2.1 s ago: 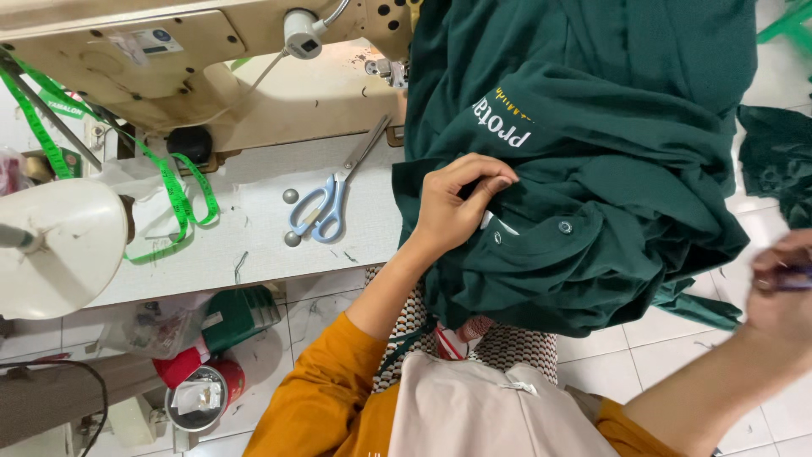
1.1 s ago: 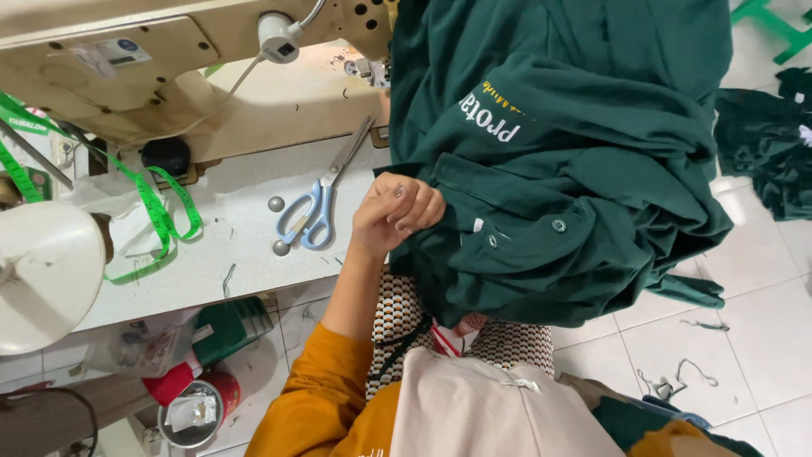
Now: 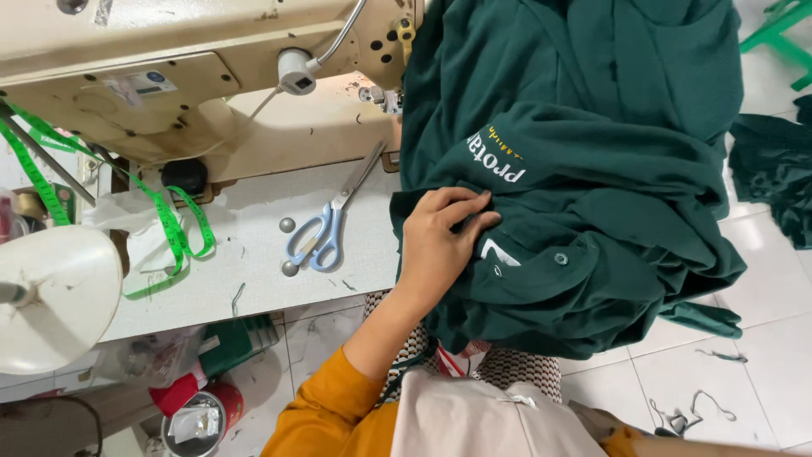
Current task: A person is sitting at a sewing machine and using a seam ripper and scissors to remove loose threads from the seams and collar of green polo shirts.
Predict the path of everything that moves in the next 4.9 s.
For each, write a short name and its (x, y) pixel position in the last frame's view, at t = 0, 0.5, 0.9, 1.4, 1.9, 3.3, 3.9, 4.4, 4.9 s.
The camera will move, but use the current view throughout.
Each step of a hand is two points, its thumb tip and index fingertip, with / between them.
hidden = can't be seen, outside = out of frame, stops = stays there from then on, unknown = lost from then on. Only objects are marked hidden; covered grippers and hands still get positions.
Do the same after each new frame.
dark green polo shirt with logo: (571, 222) (573, 223) (571, 212) (570, 203) (565, 202) (521, 210) (496, 229) (487, 213) (485, 213)
purple and black thread snips: (586, 248) (568, 228) (553, 210) (536, 205) (499, 211) hidden hidden (520, 275) (467, 268)
left hand: (498, 219)/(487, 202) (459, 196)/(465, 209) (456, 202)/(459, 204) (472, 207)/(472, 207) (455, 213)/(459, 218) (305, 333)/(306, 336) (519, 321)/(505, 285) (382, 281)/(362, 279) (369, 276)/(343, 253)

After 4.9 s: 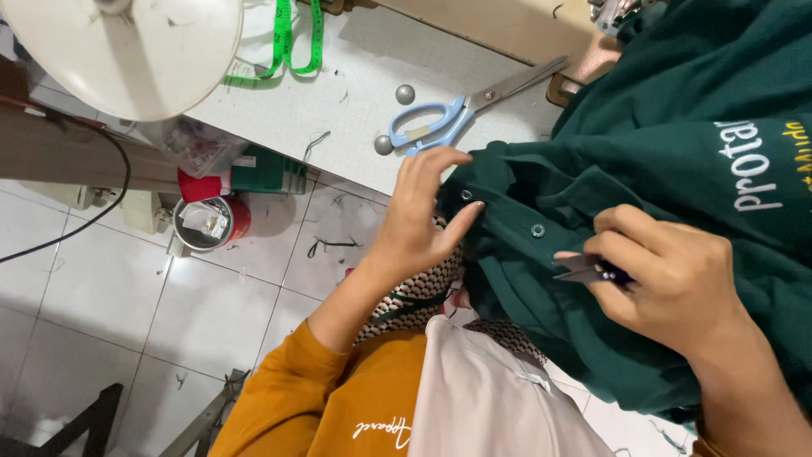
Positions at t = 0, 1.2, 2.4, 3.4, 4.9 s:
dark green polo shirt with logo: (660, 222) (666, 240) (659, 248) (653, 235) (646, 232)
purple and black thread snips: (596, 269) (659, 278) (646, 303) (575, 271) (563, 270)
left hand: (479, 209)/(468, 168) (511, 243)/(518, 243) (523, 269)/(526, 266) (525, 259)/(524, 261) (471, 205)/(476, 212)
right hand: (574, 252)/(597, 262) (645, 264)/(629, 261) (606, 284)/(614, 282) (576, 281)/(600, 278) (560, 274)/(584, 281)

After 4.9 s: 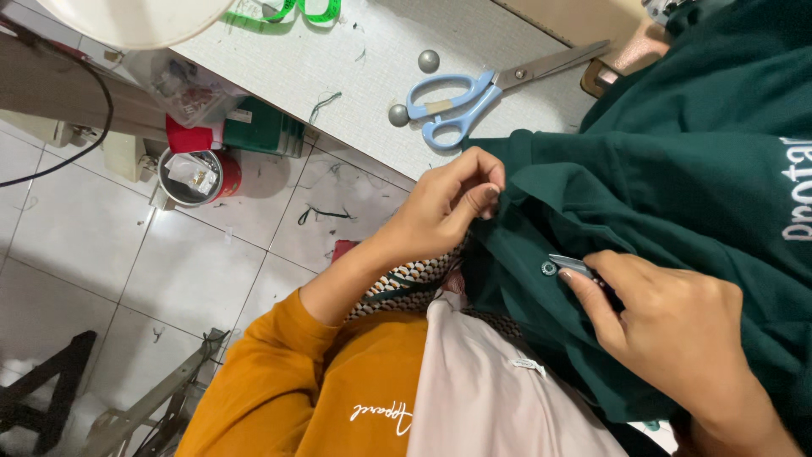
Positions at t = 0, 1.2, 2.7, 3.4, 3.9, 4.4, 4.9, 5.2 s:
dark green polo shirt with logo: (679, 241) (685, 240) (724, 283) (719, 300) (730, 300) (754, 311) (708, 274) (709, 266)
purple and black thread snips: (580, 270) (500, 223) (754, 361) outside (807, 351) (655, 393) (650, 280) (607, 312)
left hand: (496, 191)/(498, 199) (482, 177)/(496, 181) (372, 184)/(369, 166) (536, 204)/(545, 216) (521, 199)/(538, 208) (537, 231)/(553, 235) (476, 255)/(490, 219) (486, 229)/(492, 208)
right hand: (577, 275)/(600, 285) (505, 235)/(532, 245) (613, 346)/(716, 323) outside (774, 313)/(799, 289) (606, 336)/(621, 329) (602, 280)/(671, 307) (553, 319)/(581, 319)

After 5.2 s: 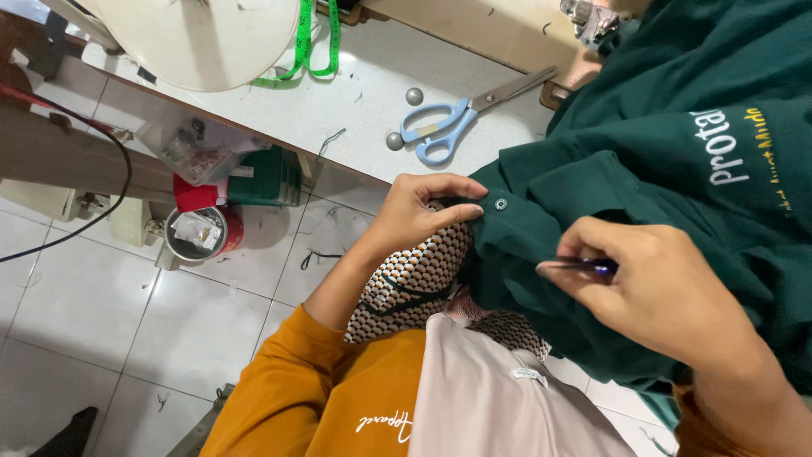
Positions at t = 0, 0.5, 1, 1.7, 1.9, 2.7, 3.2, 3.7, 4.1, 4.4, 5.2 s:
dark green polo shirt with logo: (660, 216) (630, 197) (623, 198) (622, 194) (626, 195) (633, 198) (627, 194) (641, 207) (631, 208) stops
purple and black thread snips: (590, 267) (500, 214) (498, 213) (490, 205) (488, 205) (486, 217) (720, 223) (594, 229) (531, 236) (506, 229) (502, 221)
left hand: (480, 219)/(483, 202) (458, 191)/(460, 199) (465, 199)/(466, 201) (471, 198)/(469, 202) (472, 198)/(471, 202) (469, 193)/(470, 198) (362, 154)/(358, 143) (474, 215)/(482, 204) (459, 205)/(473, 206) (461, 201)/(472, 206) (471, 206)/(478, 208)
right hand: (547, 281)/(570, 278) (503, 231)/(513, 226) (502, 231)/(515, 222) (493, 217)/(502, 205) (493, 216)/(500, 213) (491, 230)/(494, 232) (688, 256)/(666, 250) (570, 233)/(558, 206) (516, 254)/(521, 244) (503, 249)/(519, 238) (500, 238)/(511, 225)

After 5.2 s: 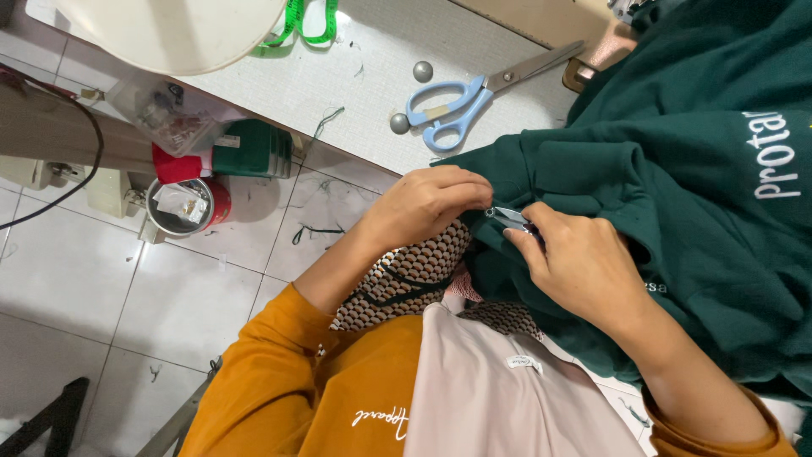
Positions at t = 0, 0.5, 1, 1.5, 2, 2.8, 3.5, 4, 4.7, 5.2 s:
dark green polo shirt with logo: (672, 228) (672, 224) (676, 223) (673, 223) (670, 214) outside outside outside outside outside
purple and black thread snips: (516, 221) (516, 219) (506, 220) (505, 221) (630, 293) (803, 341) outside outside outside (797, 369)
left hand: (485, 205)/(493, 207) (496, 214)/(498, 212) (493, 211)/(497, 215) (494, 207)/(495, 211) (495, 255)/(502, 203) outside (695, 221)/(809, 150) (734, 252)/(763, 230) (622, 278)/(617, 298) (696, 298)/(706, 280)
right hand: (515, 241)/(526, 224) (516, 240)/(525, 225) (514, 233)/(518, 231) (513, 235)/(515, 238) (585, 299)/(601, 279) outside outside outside outside (757, 353)/(769, 326)

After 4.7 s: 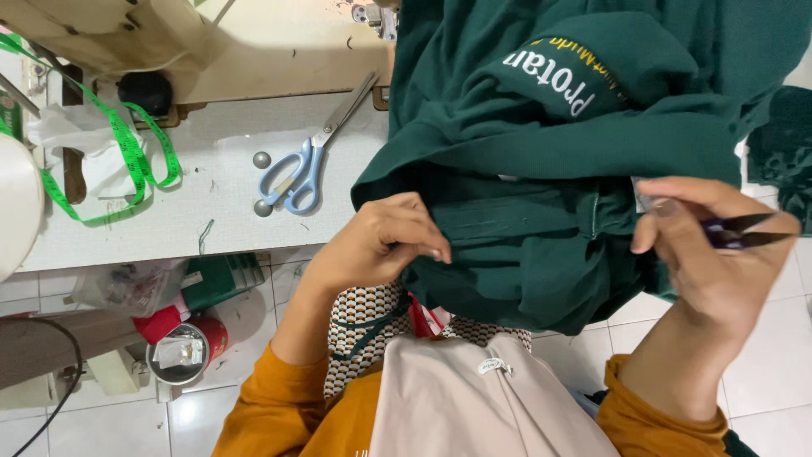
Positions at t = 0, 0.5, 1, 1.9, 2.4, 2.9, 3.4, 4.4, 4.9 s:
dark green polo shirt with logo: (565, 165) (554, 169) (552, 172) (559, 170) (563, 173) (535, 177) (538, 179) (534, 175) (553, 180)
purple and black thread snips: (736, 232) (616, 249) (619, 186) (533, 230) (538, 235) (478, 198) (477, 219) stops
left hand: (443, 248)/(451, 266) (508, 234)/(504, 217) (493, 224)/(502, 232) (493, 241)/(498, 249) (421, 211)/(422, 214) (434, 246)/(424, 229) (429, 246)/(427, 243) (411, 277)/(414, 260) (421, 219)/(419, 214)
right hand: (660, 198)/(649, 188) (584, 252)/(581, 225) (586, 192)/(605, 132) (533, 247)/(543, 231) (533, 251)/(538, 236) (473, 218)/(482, 195) (474, 233)/(483, 218) (477, 231)/(471, 235) (472, 231)/(468, 232)

